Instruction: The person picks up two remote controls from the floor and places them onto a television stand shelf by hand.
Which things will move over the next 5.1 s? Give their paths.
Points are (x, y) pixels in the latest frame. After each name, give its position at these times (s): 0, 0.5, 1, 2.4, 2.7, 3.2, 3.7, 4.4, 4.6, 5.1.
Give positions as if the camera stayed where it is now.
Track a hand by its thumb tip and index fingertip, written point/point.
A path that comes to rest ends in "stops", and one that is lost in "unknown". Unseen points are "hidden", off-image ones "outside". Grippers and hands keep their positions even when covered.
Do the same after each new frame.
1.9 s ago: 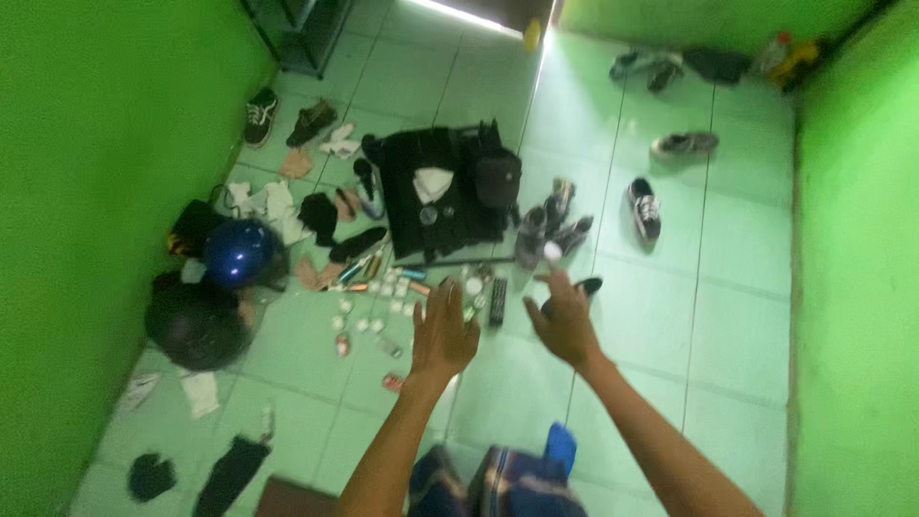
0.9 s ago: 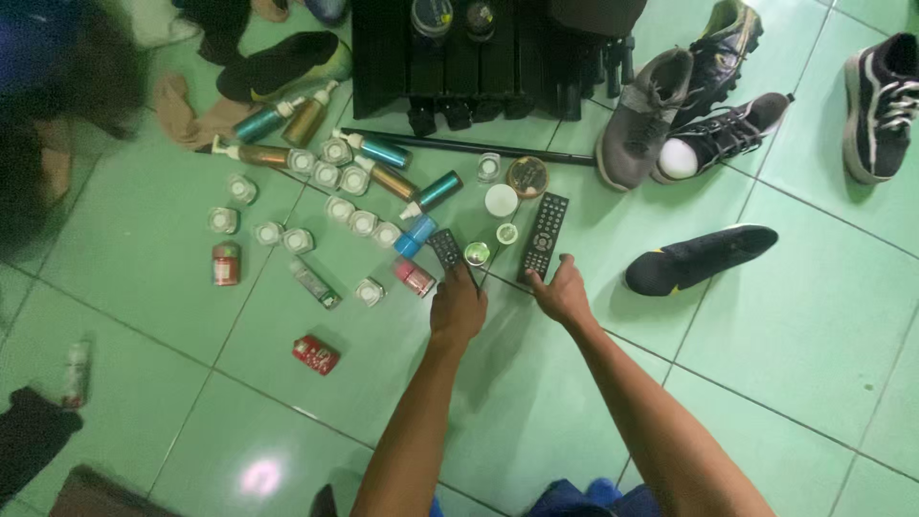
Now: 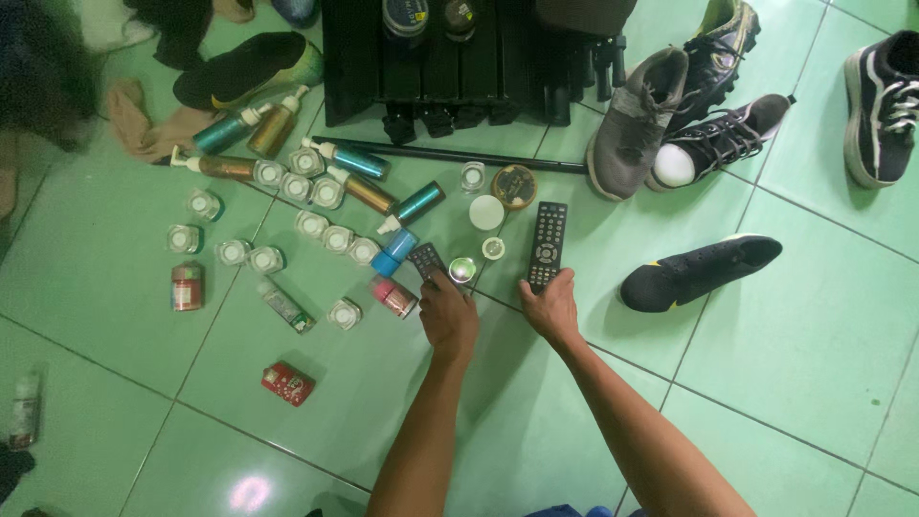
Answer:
shorter black remote: (432, 269) (415, 334) hidden hidden hidden hidden hidden hidden hidden hidden
left hand: (467, 295)/(427, 270) (455, 319)/(395, 284) unknown
right hand: (522, 281)/(558, 276) (541, 310)/(580, 294) unknown

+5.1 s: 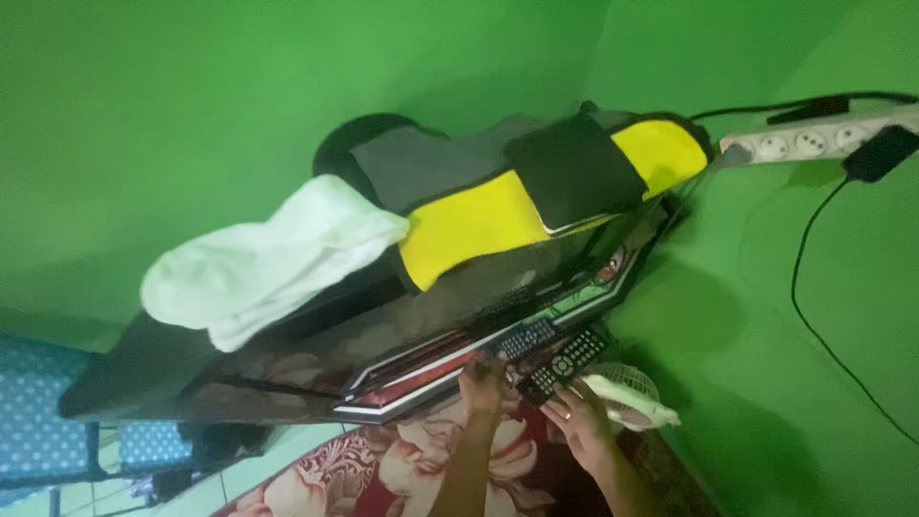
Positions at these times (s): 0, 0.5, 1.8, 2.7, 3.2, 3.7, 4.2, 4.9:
long black remote with round silver pad: (563, 365) (564, 369) (450, 385) (445, 396) (445, 396) hidden hidden hidden
left hand: (501, 357)/(495, 363) (505, 348)/(492, 355) (420, 410)/(417, 411) (427, 460)/(404, 448) outside outside unknown
right hand: (573, 389)/(566, 379) (562, 391)/(559, 382) (457, 404)/(450, 400) (466, 424)/(462, 422) (393, 504)/(386, 502) outside unknown

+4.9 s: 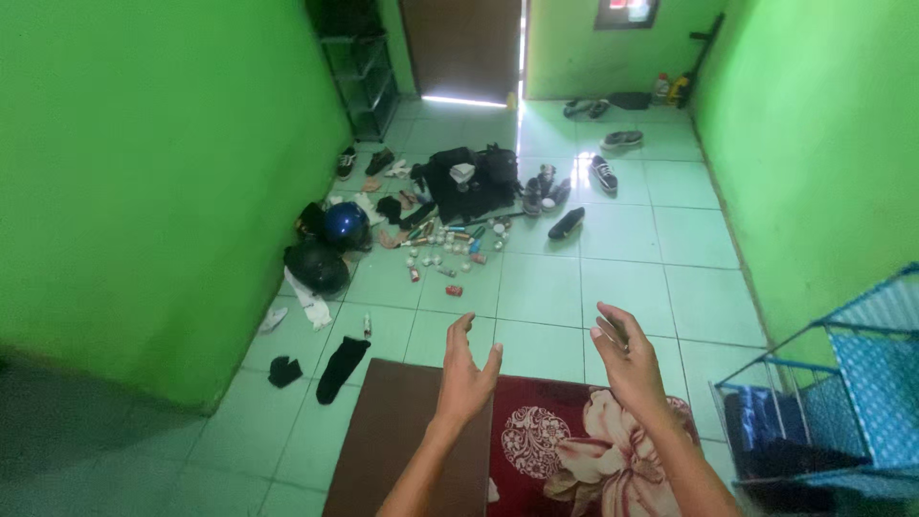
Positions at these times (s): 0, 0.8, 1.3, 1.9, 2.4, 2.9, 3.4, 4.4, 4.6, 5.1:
left hand: (499, 345)/(471, 313) (494, 297)/(465, 270) (441, 245)/(417, 222) (457, 202)/(431, 181) (481, 173)/(449, 151) (467, 159)/(437, 142) (413, 159)/(390, 145) (392, 174)/(372, 165) (394, 188)/(372, 179) (406, 222)/(390, 216)
right hand: (595, 330)/(599, 308) (603, 260)/(605, 236) (545, 230)/(552, 213) (549, 173)/(553, 157) (553, 143)/(552, 128) (528, 134)/(528, 120) (476, 133)/(476, 120) (431, 150)/(430, 142) (433, 161)/(434, 154) (446, 204)/(448, 197)

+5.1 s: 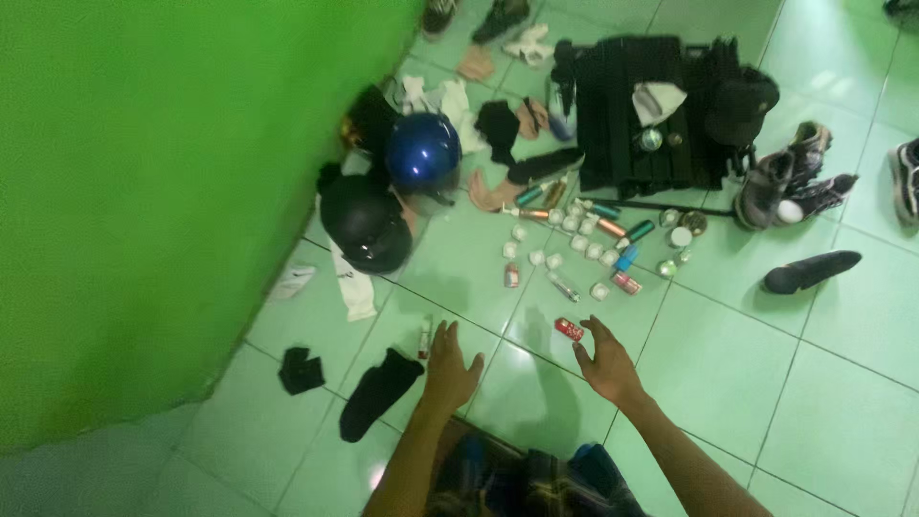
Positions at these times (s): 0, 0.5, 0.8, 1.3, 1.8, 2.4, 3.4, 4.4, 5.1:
small clear bottle with green label: (564, 287) (564, 287) (551, 278) (552, 274) (671, 327) outside hidden outside outside
left hand: (482, 356)/(453, 321) (499, 308)/(484, 284) (524, 298)/(509, 275) (550, 286)/(533, 263) (849, 448)/(880, 405) unknown
right hand: (577, 346)/(585, 321) (565, 292)/(571, 275) (557, 278)/(562, 263) (558, 276)/(558, 270) (835, 516)/(760, 436) unknown

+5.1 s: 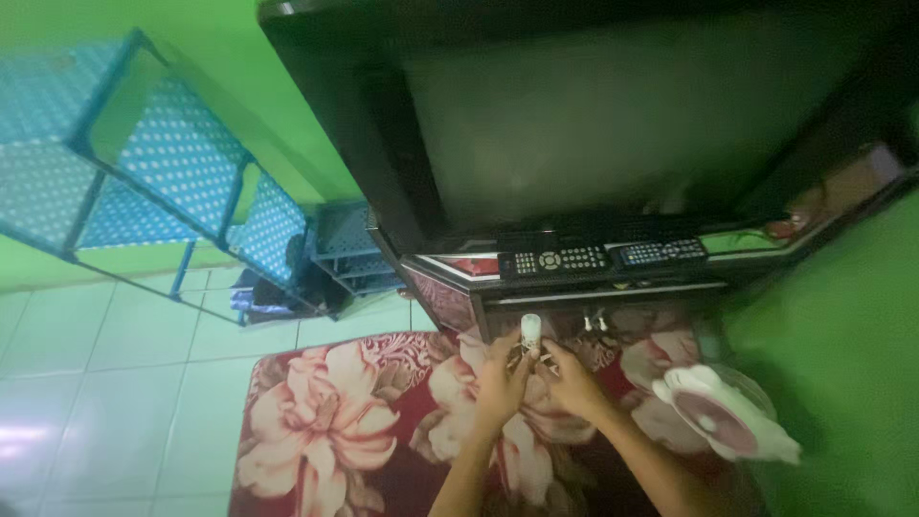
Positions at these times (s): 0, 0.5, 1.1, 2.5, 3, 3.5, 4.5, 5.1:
small clear bottle with green label: (531, 336) (516, 315) (513, 312) (508, 308) (505, 305) (505, 307) (505, 297) (494, 288)
left hand: (533, 353)/(521, 326) (516, 336)/(507, 316) (512, 328)/(506, 309) (506, 328)/(501, 308) (501, 322)/(495, 305) (501, 333)/(497, 318) (509, 335)/(497, 320) (508, 341)/(493, 320)
right hand: (535, 364)/(538, 340) (520, 341)/(522, 322) (515, 331)/(520, 309) (508, 324)/(516, 303) (504, 315)/(515, 297) (508, 312)/(512, 300) (504, 303)/(511, 288) (500, 298)/(502, 275)

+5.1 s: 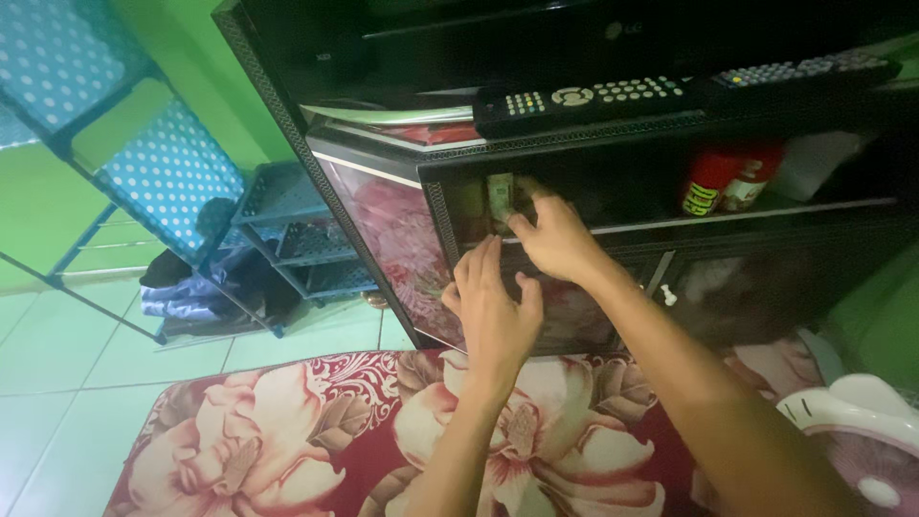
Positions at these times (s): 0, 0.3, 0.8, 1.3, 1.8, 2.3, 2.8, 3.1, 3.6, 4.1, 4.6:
left hand: (524, 280)/(496, 238) (525, 278)/(494, 236) (514, 267)/(486, 226) (468, 129)/(435, 100) unknown
right hand: (510, 214)/(515, 181) (507, 225)/(521, 207) (507, 224)/(526, 190) (532, 185)/(514, 183) unknown

